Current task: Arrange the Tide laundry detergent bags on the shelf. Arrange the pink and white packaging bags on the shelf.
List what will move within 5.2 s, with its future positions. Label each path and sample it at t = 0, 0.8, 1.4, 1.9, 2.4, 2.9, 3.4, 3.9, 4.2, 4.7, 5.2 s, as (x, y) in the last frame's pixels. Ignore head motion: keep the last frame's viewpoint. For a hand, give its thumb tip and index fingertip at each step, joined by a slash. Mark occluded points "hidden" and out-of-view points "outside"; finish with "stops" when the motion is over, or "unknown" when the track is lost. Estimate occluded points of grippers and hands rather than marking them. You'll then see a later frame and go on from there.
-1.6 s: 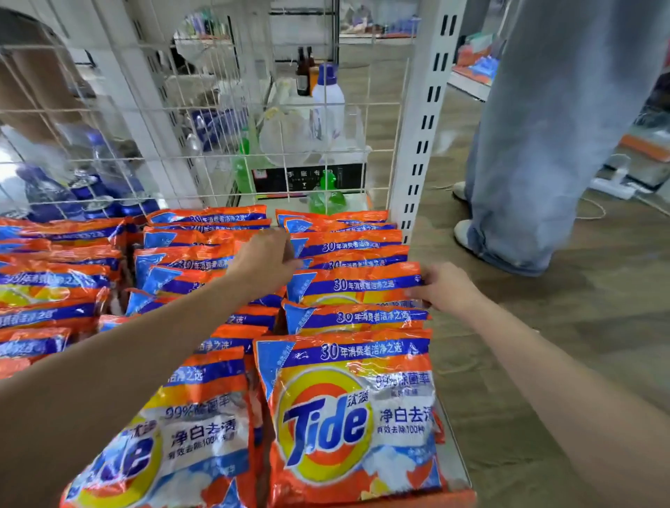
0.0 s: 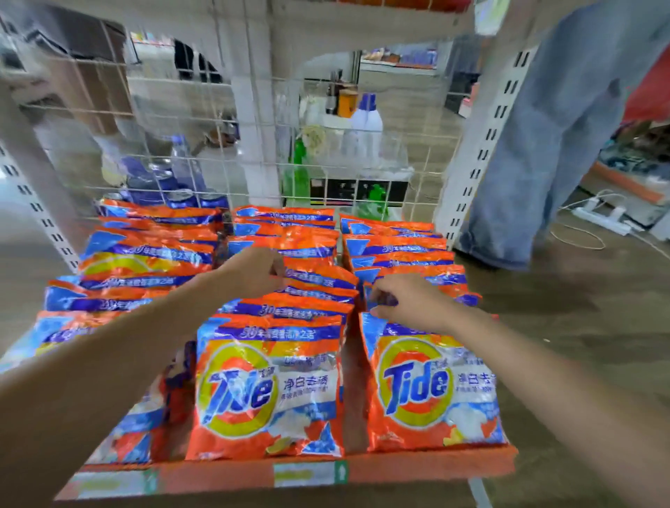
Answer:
orange Tide detergent bag: (312, 278) (312, 278) (290, 251) (286, 248) (269, 248) stops
orange Tide detergent bag: (89, 382) (89, 382) (89, 382) (89, 382) (89, 382) (89, 382) (89, 382) (91, 388) (84, 371) stops
left hand: (297, 285)/(291, 278) (239, 312)/(237, 292) (261, 263)/(251, 255) (240, 240)/(239, 231) (162, 257)/(170, 253) (20, 327)/(31, 321) (92, 279)/(75, 279) (69, 333)/(44, 333) outside/(1, 324) (138, 343)/(142, 342) (129, 479)/(132, 448)
right hand: (369, 307)/(370, 297) (330, 278)/(327, 266) (331, 273)/(332, 268) (329, 241)/(334, 238) (268, 246)/(268, 248) (179, 303)/(185, 294) (185, 286)/(191, 278) (132, 315)/(163, 306) (155, 317)/(167, 300) (181, 358)/(183, 342) outside/(204, 466)

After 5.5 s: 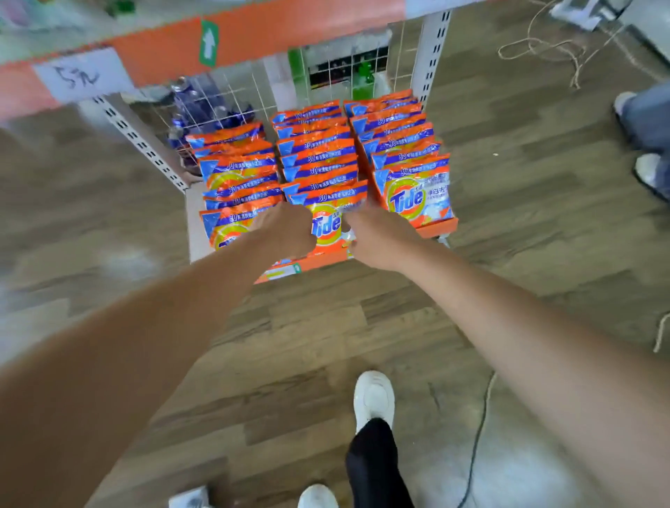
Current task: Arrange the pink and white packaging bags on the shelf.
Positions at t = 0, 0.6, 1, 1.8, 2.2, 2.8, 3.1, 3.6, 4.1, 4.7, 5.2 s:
left hand: (307, 232)/(302, 233) outside outside outside outside outside outside outside outside outside outside
right hand: (353, 235)/(345, 223) outside outside outside outside outside outside (74, 20)/outside outside outside outside

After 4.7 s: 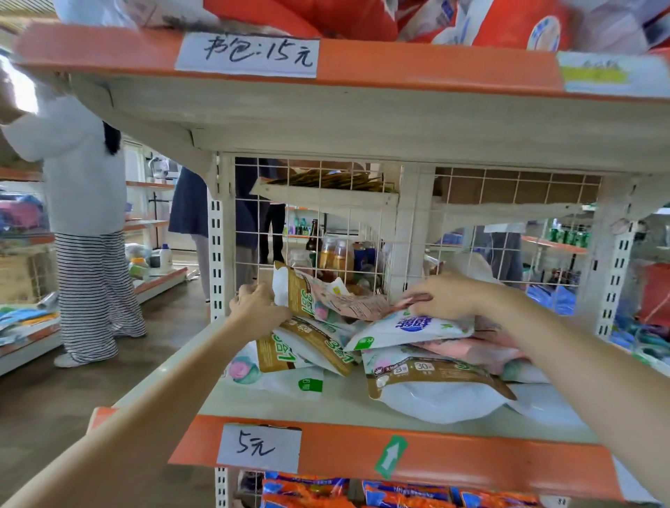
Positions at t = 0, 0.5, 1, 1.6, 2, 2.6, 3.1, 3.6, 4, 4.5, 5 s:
white and gold detergent pouch: (256, 373) (256, 373) (256, 373) (239, 373) (232, 367) (177, 248) (431, 271) (516, 297) (526, 302) (543, 310) (543, 310)
white and gold detergent pouch: (300, 294) (300, 296) (297, 304) (307, 301) (306, 327) (307, 341) (307, 341) (307, 341) (307, 341) (291, 336) (341, 252)
left hand: (289, 316)/(273, 301) (311, 302)/(278, 305) (248, 317)/(247, 314) (239, 345)/(214, 346) (225, 334)/(216, 337) (110, 236)/(109, 243) (311, 302)/(269, 285) (291, 315)/(275, 319) (370, 337)/(353, 322) (273, 288)/(268, 291) (288, 245)/(309, 294)
right hand: (409, 311)/(404, 308) (374, 308)/(369, 290) (319, 343)/(317, 313) (340, 323)/(334, 323) (361, 356)/(344, 352) (250, 272)/(265, 285) (457, 263)/(454, 250) (557, 328)/(571, 329) (458, 293)/(460, 294) (318, 359)/(344, 349) (372, 222)/(364, 223)

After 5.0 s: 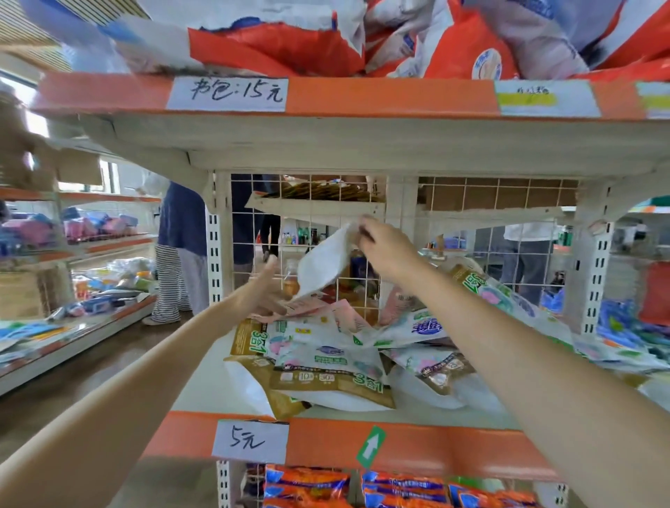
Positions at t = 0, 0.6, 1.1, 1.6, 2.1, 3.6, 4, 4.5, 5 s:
white and gold detergent pouch: (327, 260) (423, 278) (436, 285) hidden hidden hidden hidden hidden hidden
white and gold detergent pouch: (327, 364) (333, 370) (308, 298) (440, 281) (466, 276) hidden hidden hidden hidden
white and gold detergent pouch: (260, 388) (260, 388) (260, 388) (260, 388) (299, 385) (494, 305) (539, 346) stops
white and gold detergent pouch: (256, 338) (256, 338) (256, 338) (316, 337) (322, 342) (429, 250) (576, 298) (567, 314) (501, 289)
left hand: (278, 255)/(300, 300) (321, 346)/(303, 322) (278, 248)/(274, 254) (318, 356)/(314, 334) (327, 361)/(310, 347) (394, 239)/(388, 248) (573, 338)/(565, 336) (472, 285)/(474, 278) (400, 297)/(403, 294)
right hand: (353, 231)/(347, 233) (450, 278)/(448, 266) (331, 303)/(345, 307) (472, 275)/(484, 281) (388, 299)/(385, 301) (596, 324)/(572, 303) (661, 302)/(636, 277) (552, 299)/(534, 286) (496, 283)/(488, 268)

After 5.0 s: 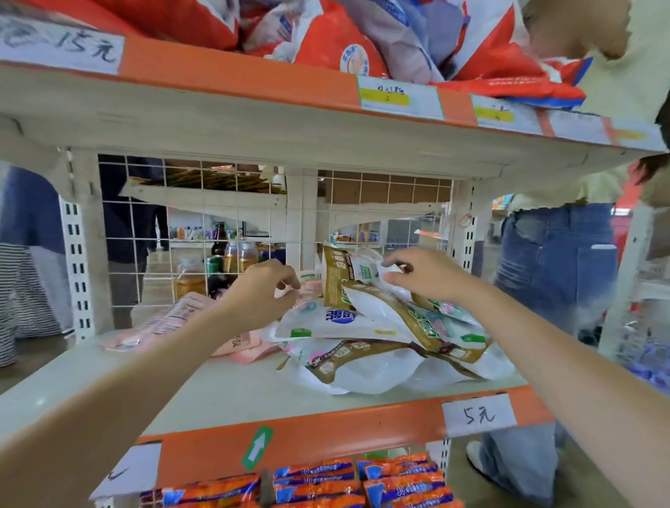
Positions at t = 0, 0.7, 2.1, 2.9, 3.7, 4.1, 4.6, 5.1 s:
white and gold detergent pouch: (361, 274) (321, 283) stops
pink floral pouch: (162, 323) (162, 323) (162, 323) (162, 323) (168, 328) (166, 328) (139, 290) (85, 294)
pink floral pouch: (230, 344) (230, 344) (230, 344) (230, 344) (230, 344) (230, 344) (230, 344) (137, 340)
left hand: (296, 289)/(300, 286) (437, 370)/(429, 321) (407, 348)/(427, 324) (421, 333)/(412, 317) (131, 330)/(132, 333) (88, 332)/(111, 317) (129, 323)/(123, 307) (37, 326)/(51, 312)
right hand: (382, 271)/(377, 257) (429, 329)/(418, 285) (512, 321)/(495, 323) (420, 295)/(403, 294) (203, 325)/(175, 315) (150, 370)/(153, 336) (144, 249)/(155, 251) (193, 343)/(174, 328)

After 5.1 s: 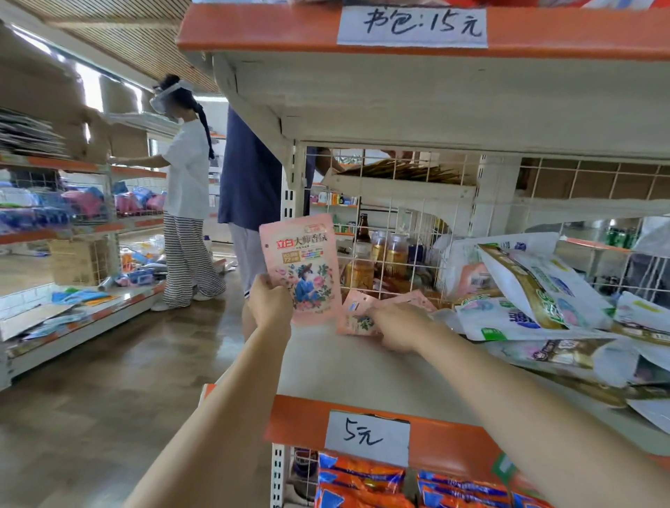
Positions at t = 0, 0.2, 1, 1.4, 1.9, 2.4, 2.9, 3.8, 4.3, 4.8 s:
pink floral pouch: (300, 269) (285, 271) (329, 284) (327, 283) (326, 284) (311, 283) hidden hidden hidden hidden
pink floral pouch: (366, 317) (369, 309) (364, 349) (355, 350) (369, 303) (345, 302) (333, 288) stops
pink floral pouch: (414, 302) (414, 302) (414, 302) (414, 302) (414, 302) (414, 302) (414, 302) (406, 320) (383, 314) (396, 356)
left hand: (273, 291)/(280, 281) (261, 292)/(268, 284) (309, 294)/(297, 298) (311, 300)/(314, 292) (296, 294)/(309, 290) (302, 272)/(317, 287) (321, 269)/(316, 275) (327, 309)/(308, 280) (330, 310)/(309, 283) (333, 310)/(312, 282)
right hand: (384, 327)/(362, 310) (397, 303)/(388, 301) (411, 333)/(372, 333) (386, 339)/(399, 310) (377, 265)/(377, 252) (351, 304)/(348, 301) (353, 299)/(354, 289) (382, 297)/(378, 295) (389, 325)/(373, 308) (399, 352)/(380, 355)

